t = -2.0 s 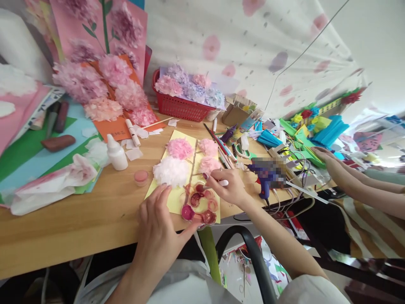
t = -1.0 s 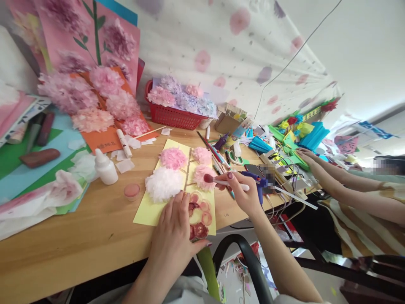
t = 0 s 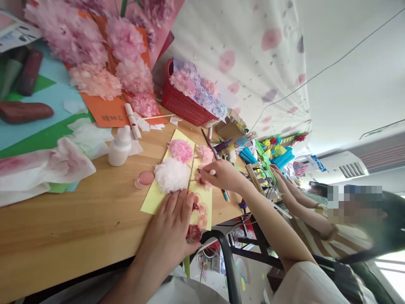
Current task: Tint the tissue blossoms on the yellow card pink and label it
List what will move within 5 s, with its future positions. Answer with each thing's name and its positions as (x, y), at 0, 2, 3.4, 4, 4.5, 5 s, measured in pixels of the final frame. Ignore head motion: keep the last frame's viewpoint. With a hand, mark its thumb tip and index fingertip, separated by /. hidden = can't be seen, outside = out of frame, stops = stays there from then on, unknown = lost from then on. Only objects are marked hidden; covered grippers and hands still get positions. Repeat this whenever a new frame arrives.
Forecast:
white-handled makeup brush: (208, 175) (229, 176) (252, 202) (223, 200) (219, 196) (230, 176)
right hand: (201, 171)/(210, 183) (233, 164)/(225, 174) (261, 183)/(239, 198) (223, 183)/(216, 203) (222, 180)/(215, 199) (232, 167)/(224, 175)

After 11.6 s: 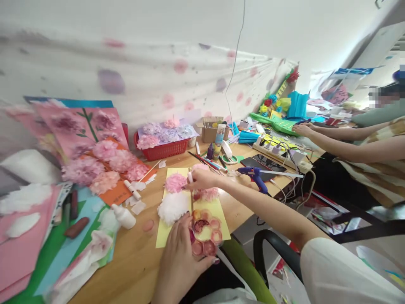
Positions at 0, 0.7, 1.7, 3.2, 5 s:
white-handled makeup brush: (192, 182) (215, 183) (213, 206) (217, 185) (216, 183)
left hand: (206, 256)/(192, 217) (205, 254)/(192, 218) (209, 257)/(191, 215) (215, 254)/(195, 219) (207, 249)/(195, 219)
right hand: (186, 182)/(198, 184) (210, 175)/(213, 187) (204, 204)/(213, 211) (209, 177)/(214, 186) (208, 178)/(213, 192)

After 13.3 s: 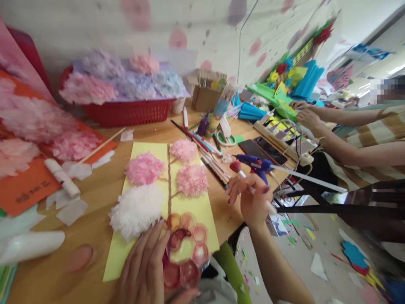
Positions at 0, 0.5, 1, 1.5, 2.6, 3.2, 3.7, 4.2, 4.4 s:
white-handled makeup brush: (252, 187) (207, 220) (220, 183) (208, 174) hidden (209, 170) (216, 188) (220, 202) (215, 203)
right hand: (265, 186)/(240, 194) (187, 205)/(200, 230) (208, 167)/(208, 186) (194, 158)/(205, 181) unknown

